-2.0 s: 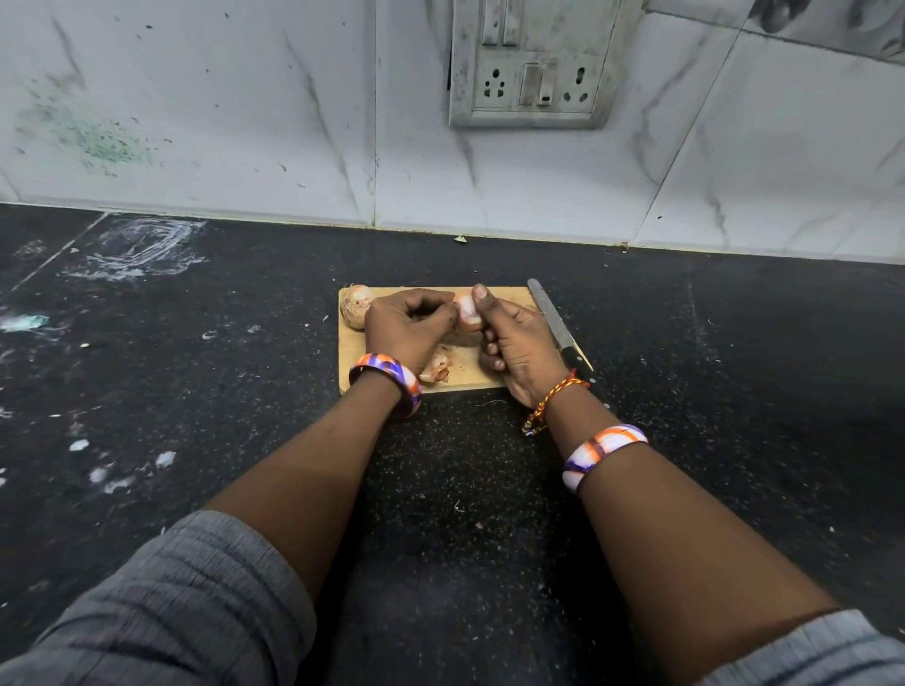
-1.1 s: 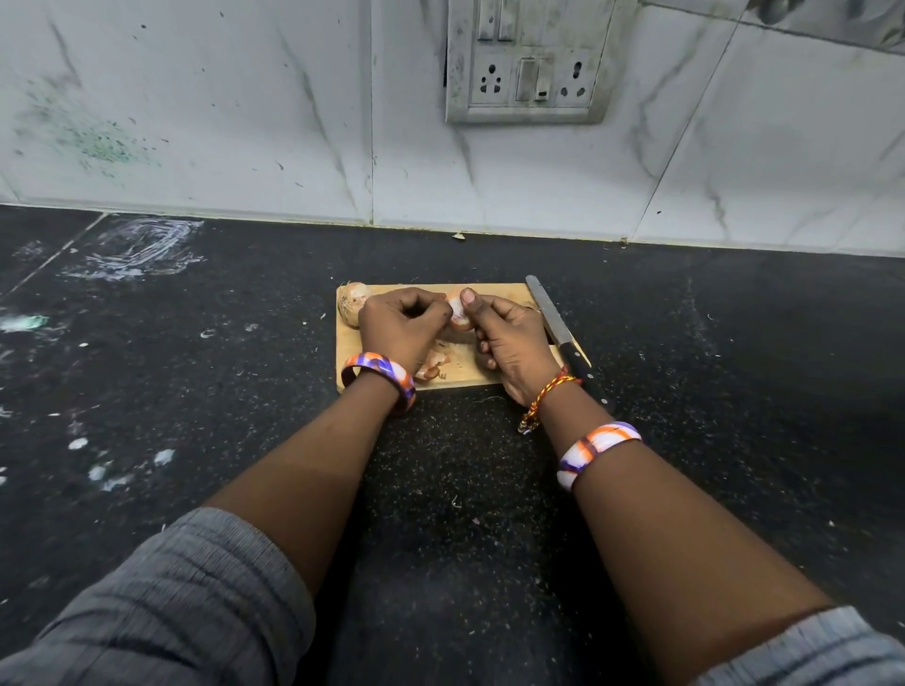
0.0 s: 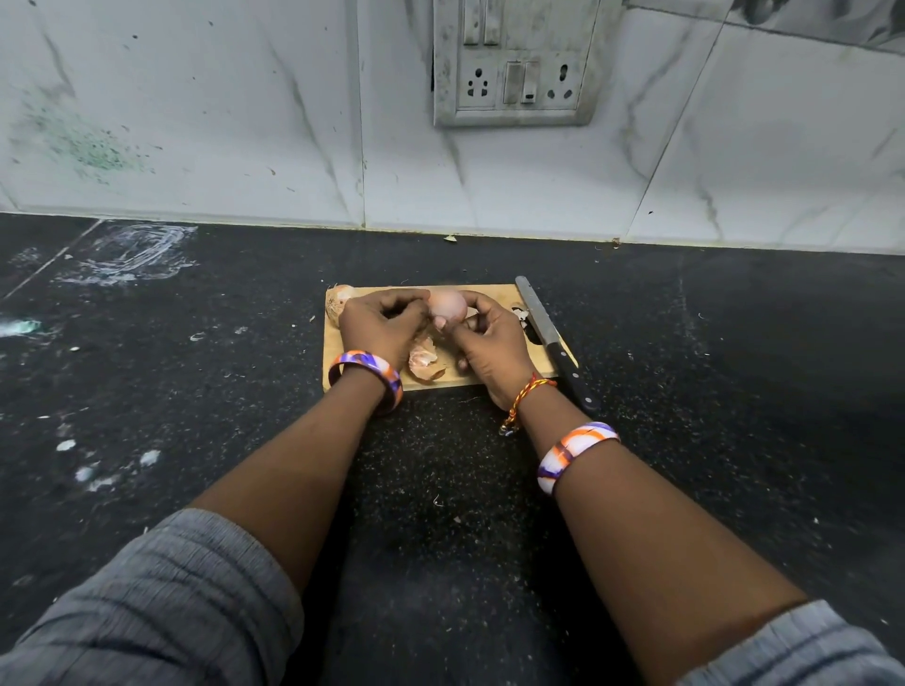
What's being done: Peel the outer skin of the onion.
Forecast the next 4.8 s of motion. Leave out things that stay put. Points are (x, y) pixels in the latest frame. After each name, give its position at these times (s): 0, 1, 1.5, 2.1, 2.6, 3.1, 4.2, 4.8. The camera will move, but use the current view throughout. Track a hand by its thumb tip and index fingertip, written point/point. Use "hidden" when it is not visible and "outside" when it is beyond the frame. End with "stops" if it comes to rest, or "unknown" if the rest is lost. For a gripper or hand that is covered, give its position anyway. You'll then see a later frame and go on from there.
left hand: (418, 301)/(419, 288) (423, 301)/(425, 295) (421, 308)/(419, 315) (394, 306)/(408, 298) (421, 298)/(418, 298) (432, 300)/(423, 296) (423, 300)/(421, 303) (403, 306)/(408, 304)
right hand: (435, 318)/(445, 294) (439, 314)/(440, 297) (437, 325)/(437, 298) (443, 313)/(436, 298) (436, 319)/(431, 306) (442, 318)/(433, 306) (440, 315)/(435, 304) (452, 307)/(442, 303)

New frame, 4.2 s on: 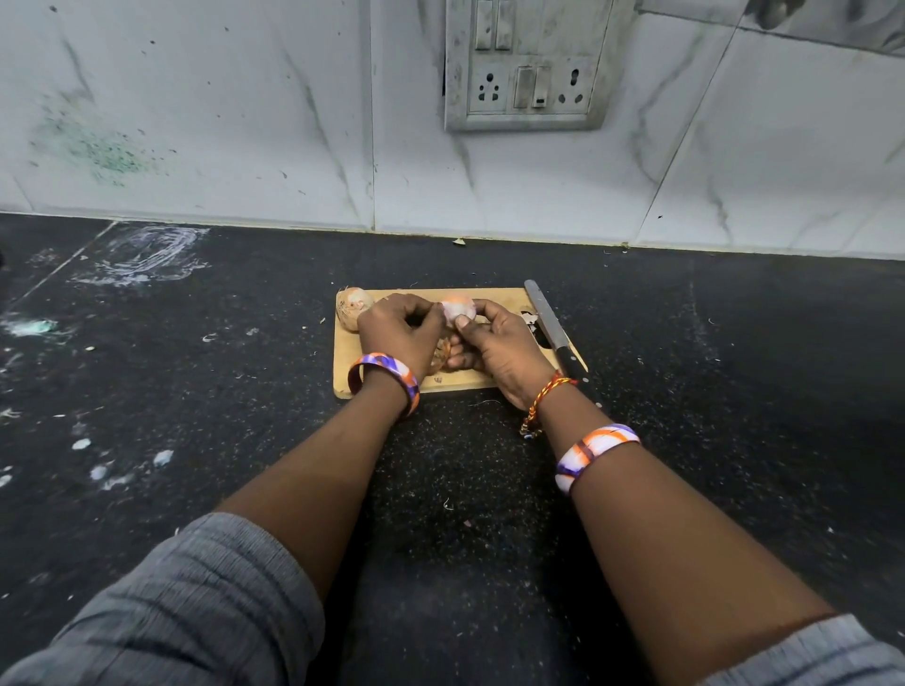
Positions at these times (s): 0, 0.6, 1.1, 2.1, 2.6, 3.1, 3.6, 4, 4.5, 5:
left hand: (434, 303)/(432, 306) (413, 308)/(418, 307) (444, 306)/(439, 294) (424, 309)/(437, 296) (424, 312)/(434, 298) (436, 309)/(441, 309) (429, 308)/(432, 291) (443, 310)/(439, 288) (443, 312)/(436, 302) (429, 309)/(434, 303)
right hand: (450, 318)/(445, 307) (462, 311)/(453, 306) (454, 318)/(447, 317) (458, 311)/(450, 323) (451, 316)/(447, 320) (458, 320)/(456, 306) (468, 310)/(456, 312) (447, 330)/(441, 312) stops

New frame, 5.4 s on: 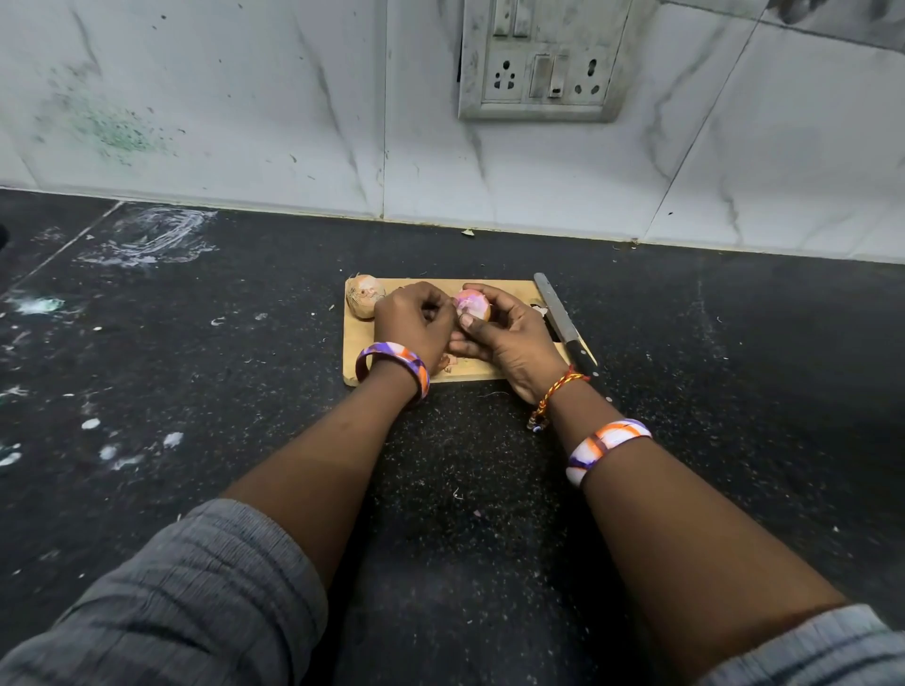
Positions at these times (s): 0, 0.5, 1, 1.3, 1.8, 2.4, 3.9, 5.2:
small pink onion: (472, 307) (471, 302) (475, 307) (475, 309) (478, 310) (468, 309) (472, 300) (451, 312)
left hand: (445, 297)/(445, 303) (413, 286)/(417, 291) (461, 302)/(456, 291) (455, 302)/(449, 295) (460, 308)/(457, 300) (447, 304)/(441, 307) (457, 300)/(454, 294) (417, 286)/(435, 291)
right hand: (458, 322)/(457, 291) (466, 315)/(466, 286) (462, 324)/(477, 294) (457, 328)/(474, 299) (460, 330)/(477, 299) (458, 324)/(465, 297) (463, 315)/(458, 288) (447, 330)/(445, 301)

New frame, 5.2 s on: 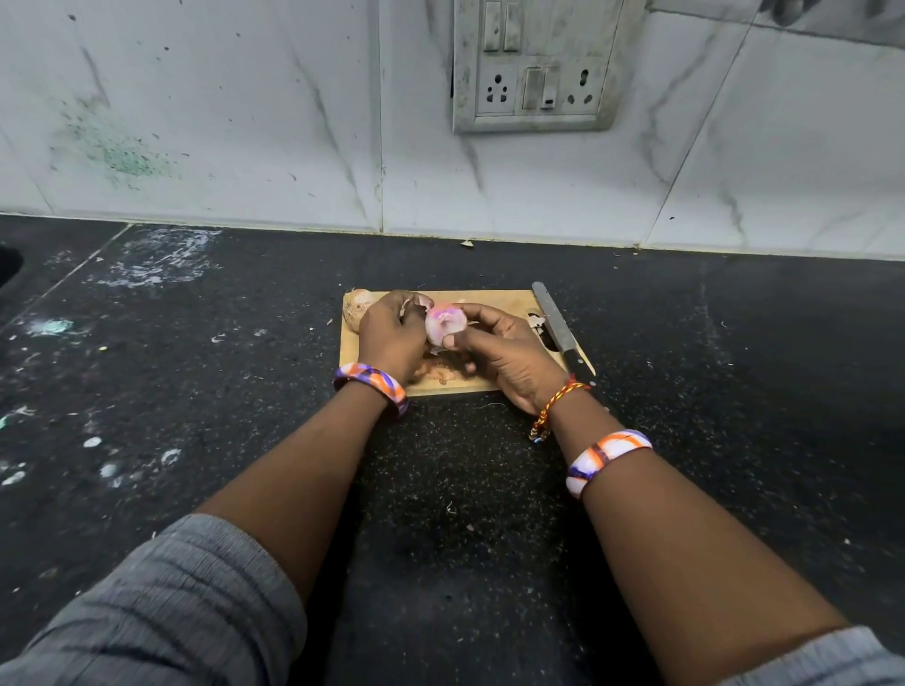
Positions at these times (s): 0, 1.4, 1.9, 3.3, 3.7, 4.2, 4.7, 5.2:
small pink onion: (445, 324) (450, 317) (446, 328) (460, 326) (462, 320) (462, 326) (470, 311) (461, 320)
left hand: (412, 299)/(431, 303) (409, 304)/(423, 294) (400, 301)/(414, 291) (443, 321)/(438, 328) (443, 304)/(444, 308) (434, 311)/(439, 314) (452, 302)/(448, 299) (441, 310)/(442, 304)
right hand: (442, 342)/(439, 314) (443, 332)/(448, 309) (432, 332)/(441, 318) (452, 326)/(446, 318) (456, 320)/(452, 311) (450, 335)/(447, 316) (469, 319)/(462, 302) (458, 330)/(453, 311)

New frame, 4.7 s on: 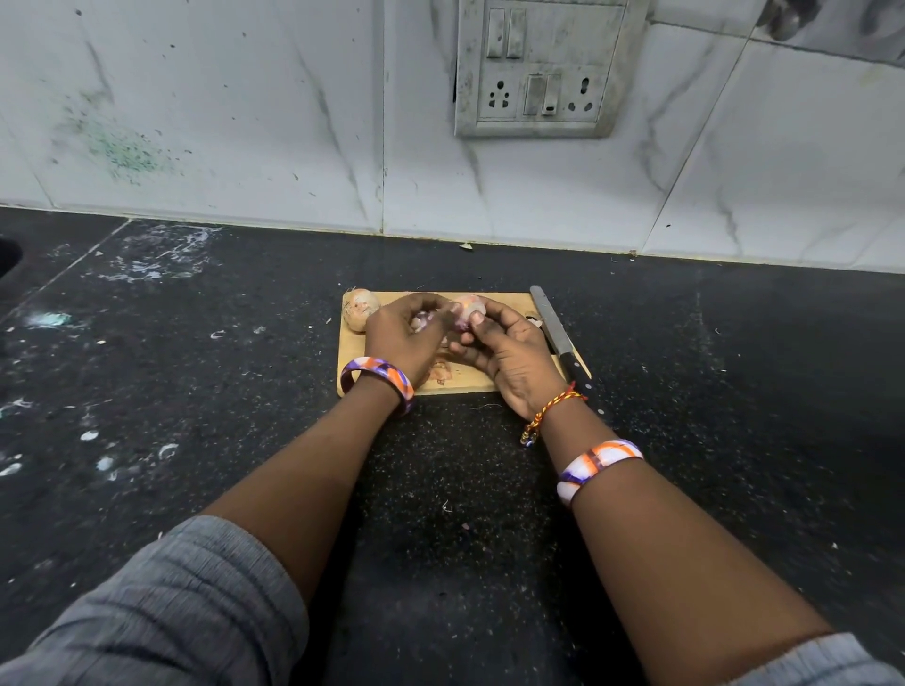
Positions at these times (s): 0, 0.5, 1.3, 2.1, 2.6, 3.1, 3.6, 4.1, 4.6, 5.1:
left hand: (450, 303)/(447, 301) (439, 311)/(440, 305) (441, 318)/(438, 319) (426, 311)/(425, 320) (426, 304)/(427, 308) (442, 316)/(442, 319) (442, 308)/(439, 302) (443, 312)/(441, 310) stops

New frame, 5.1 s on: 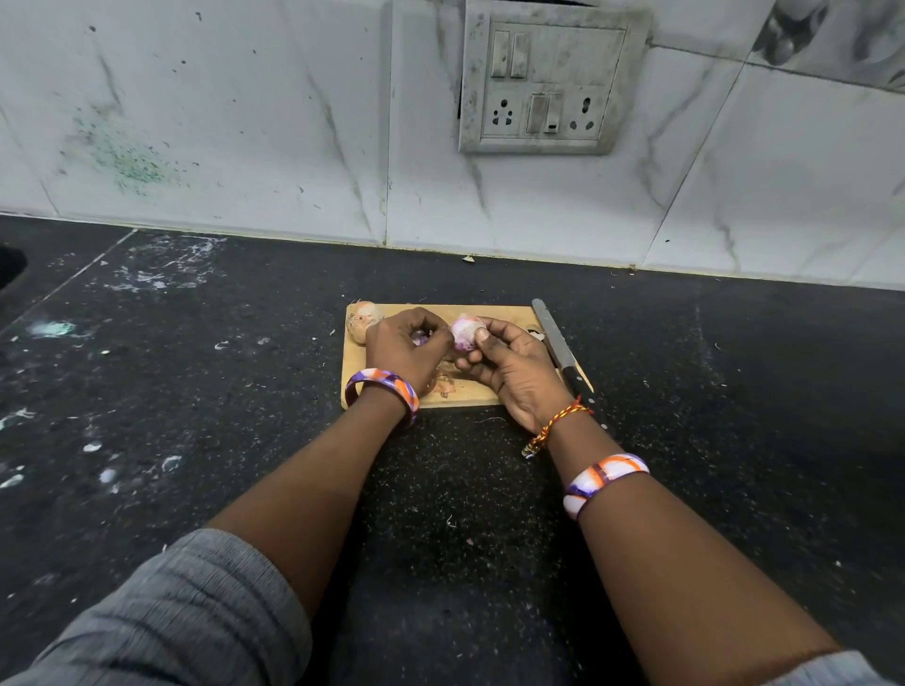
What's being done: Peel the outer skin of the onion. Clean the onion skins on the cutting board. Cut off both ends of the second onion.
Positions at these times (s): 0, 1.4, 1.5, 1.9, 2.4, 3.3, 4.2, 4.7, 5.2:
small pink onion: (468, 332) (509, 306) (519, 315) stops
unpeeled tan onion: (365, 322) (365, 322) (365, 322) (364, 321) (364, 318) (370, 297) (398, 277) (412, 302) (435, 341)
pile of onion skins: (441, 382) (441, 382) (441, 382) (441, 382) (425, 372) (340, 433) (288, 460) (281, 536) (281, 536)
black-handled knife: (566, 358) (566, 358) (566, 358) (566, 358) (566, 358) (566, 358) (566, 358) (559, 352) (587, 369)
left hand: (441, 326)/(446, 328) (455, 331)/(458, 336) (449, 319)/(457, 331) (420, 300)/(440, 295) (380, 336)/(376, 299) (379, 292)/(373, 289) (422, 280)/(409, 270) (437, 306)/(434, 289) (446, 351)/(433, 310)
right hand: (472, 337)/(461, 324) (521, 291)/(521, 297) (517, 313)/(525, 304) (479, 365)/(486, 337) (440, 326)/(430, 312) (488, 346)/(485, 335) (308, 460)/(332, 398) (555, 366)/(582, 317) (593, 389)/(598, 370)

